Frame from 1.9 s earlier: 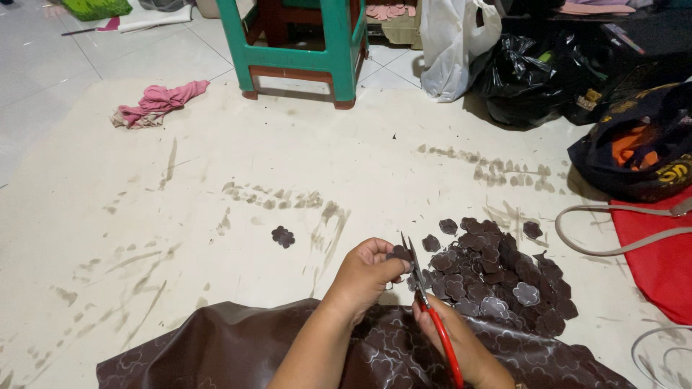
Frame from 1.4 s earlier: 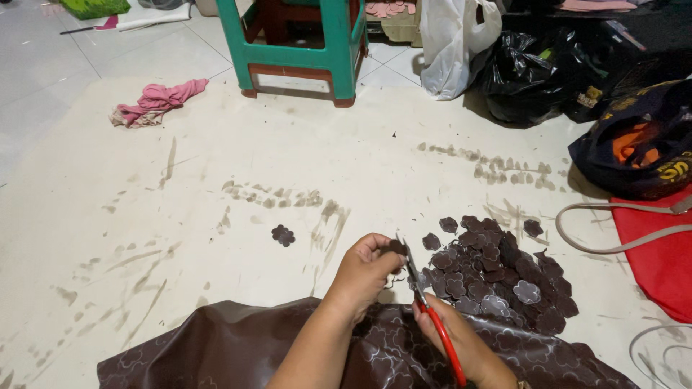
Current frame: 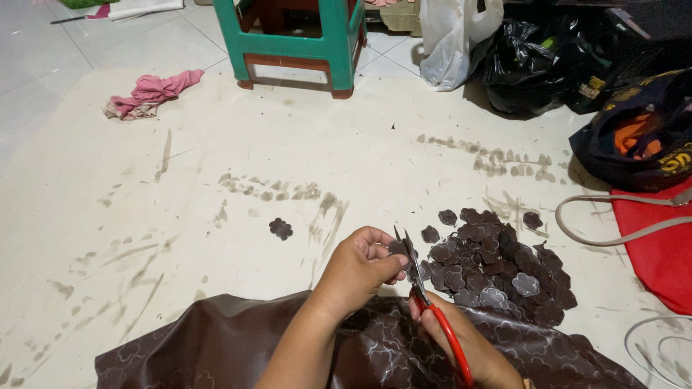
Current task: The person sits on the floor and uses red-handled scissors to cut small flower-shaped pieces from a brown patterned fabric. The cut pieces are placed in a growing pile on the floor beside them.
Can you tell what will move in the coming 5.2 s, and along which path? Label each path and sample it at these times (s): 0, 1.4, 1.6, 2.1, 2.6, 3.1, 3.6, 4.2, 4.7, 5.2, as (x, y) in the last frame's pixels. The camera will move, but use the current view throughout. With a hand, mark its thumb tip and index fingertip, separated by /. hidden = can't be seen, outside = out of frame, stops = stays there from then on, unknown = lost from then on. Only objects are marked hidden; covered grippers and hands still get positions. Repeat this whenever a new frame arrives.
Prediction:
red-handled scissors: (426, 298) (435, 290) (435, 292) (467, 278) (479, 273) (451, 281) (472, 280) (477, 281) (459, 282) (432, 276)
brown fabric flower piece: (399, 250) (400, 247) (401, 246) (431, 268) (402, 253) (295, 220) (290, 228) stops
brown fabric flower piece: hidden (417, 273) (417, 273) (417, 273) (417, 273) (417, 273) (417, 273) (417, 273) (411, 236) (405, 236)
thin brown fabric trimmings: hidden hidden hidden hidden hidden (383, 260) (389, 259) (395, 262) (404, 266) (404, 266)
left hand: (402, 258)/(395, 247) (388, 241)/(399, 249) (385, 243)/(396, 246) (419, 270)/(419, 266) (397, 258)/(394, 255) (301, 225)/(287, 230) (380, 252)/(330, 244) (417, 281)/(413, 258) (407, 238)/(407, 229) (397, 240)/(398, 232)
right hand: (422, 307)/(418, 322) (438, 296)/(414, 309) (438, 296)/(414, 309) (425, 287)/(443, 283) (446, 277)/(456, 282) (433, 291)/(441, 291) (449, 287)/(454, 293) (454, 286)/(458, 295) (437, 287)/(443, 291) (418, 274)/(412, 283)

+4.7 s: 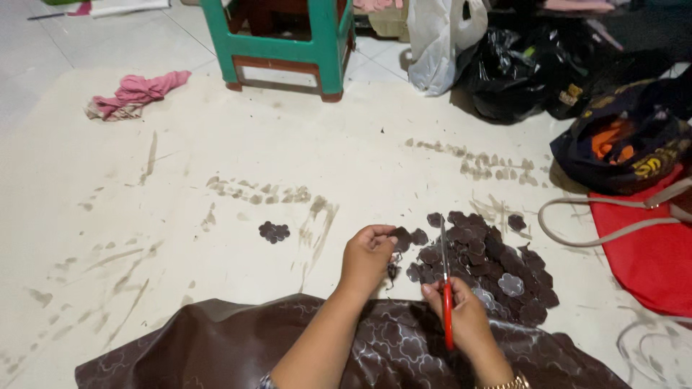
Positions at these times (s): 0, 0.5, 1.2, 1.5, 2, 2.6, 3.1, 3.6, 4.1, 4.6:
red-handled scissors: (447, 283) (421, 278) (414, 290) (413, 287) (413, 285) (414, 285) (425, 281) (466, 261) (426, 274) (416, 276)
brown fabric flower piece: (400, 239) (394, 239) (390, 247) (390, 244) (390, 241) (391, 241) (396, 248) (402, 255) (405, 205) (401, 221)
left hand: (396, 240)/(396, 231) (387, 243)/(387, 235) (391, 249)/(369, 219) (391, 244)/(366, 211) (389, 242)/(362, 212) (391, 243)/(363, 213) (385, 250)/(387, 250) (379, 254)/(382, 237) (392, 214)/(389, 210) (391, 227)/(385, 225)
right hand: (426, 289)/(431, 292) (407, 276)/(402, 285) (406, 299)/(392, 293) (403, 303)/(391, 294) (405, 298)/(390, 297) (411, 296)/(402, 309) (419, 284)/(395, 290) (417, 262)/(429, 261) (394, 285)/(395, 279) (406, 287)/(393, 293)

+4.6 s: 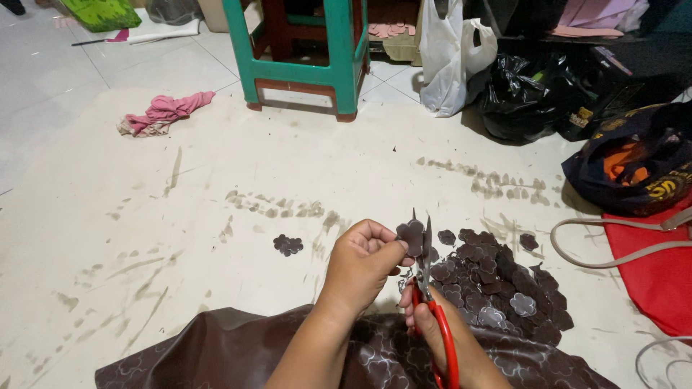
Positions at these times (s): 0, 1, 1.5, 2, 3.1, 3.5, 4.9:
brown fabric flower piece: (412, 237) (407, 243) (403, 246) (405, 247) (412, 250) (407, 252) (410, 264)
left hand: (402, 243)/(396, 241) (397, 249)/(391, 247) (398, 250)/(389, 247) (400, 255)/(392, 251) (408, 259)/(396, 256) (404, 258)/(395, 254) (410, 264)/(408, 268)
right hand: (417, 302)/(404, 308) (422, 304)/(413, 323) (414, 306)/(410, 323) (418, 311)/(410, 323) (416, 313)/(398, 311) (417, 314)/(402, 319) (433, 318)/(403, 319)

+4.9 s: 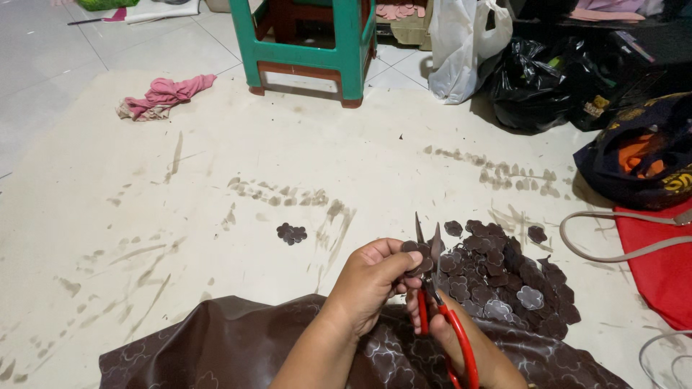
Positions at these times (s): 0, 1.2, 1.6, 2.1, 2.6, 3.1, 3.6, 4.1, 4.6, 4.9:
brown fabric flower piece: (417, 256) (420, 253) (415, 252) (402, 248) (403, 250) (400, 248) (394, 245) (395, 242) (397, 249) (395, 248)
left hand: (417, 255)/(415, 260) (419, 250)/(412, 257) (413, 252)/(405, 258) (402, 250)/(401, 248) (405, 253)/(400, 253) (402, 250)/(397, 246) (401, 249)/(398, 236) (403, 248)/(394, 228) (403, 257)/(396, 234) (402, 255)/(393, 232)
right hand: (440, 310)/(408, 310) (432, 296)/(418, 310) (433, 289)/(419, 311) (419, 304)/(413, 315) (425, 299)/(411, 315) (424, 299)/(414, 319) (421, 298)/(413, 322) stops

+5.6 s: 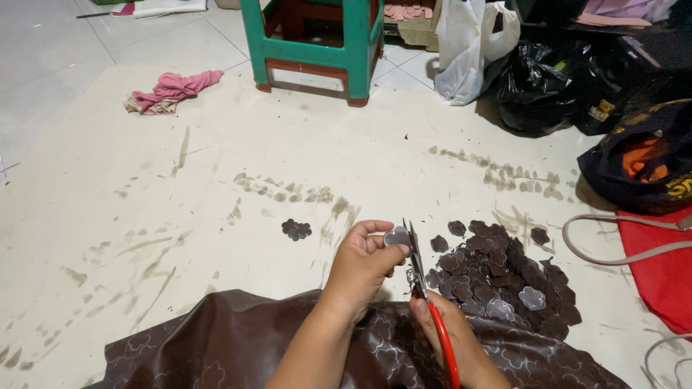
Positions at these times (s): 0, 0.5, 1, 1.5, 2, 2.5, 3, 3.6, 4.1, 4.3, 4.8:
brown fabric flower piece: (398, 239) (405, 242) (405, 240) (405, 243) (405, 246) (404, 247) (406, 249) (407, 247) (406, 251) (405, 250) (414, 258)
left hand: (403, 249)/(393, 227) (408, 253)/(403, 267) (407, 250)/(405, 261) (407, 253)/(403, 262) (407, 254)/(403, 264) (404, 254)/(402, 264) (407, 258)/(405, 267) (410, 256)/(409, 264) (413, 260)/(415, 267) stops
right hand: (415, 300)/(416, 321) (418, 304)/(411, 317) (422, 298)/(412, 317) (418, 304)/(410, 319) (420, 301)/(411, 319) (416, 303)/(409, 318) (416, 304)/(410, 320) (415, 308)/(407, 317) (414, 308)/(406, 316) (417, 307)/(412, 317) (424, 307)/(402, 294)

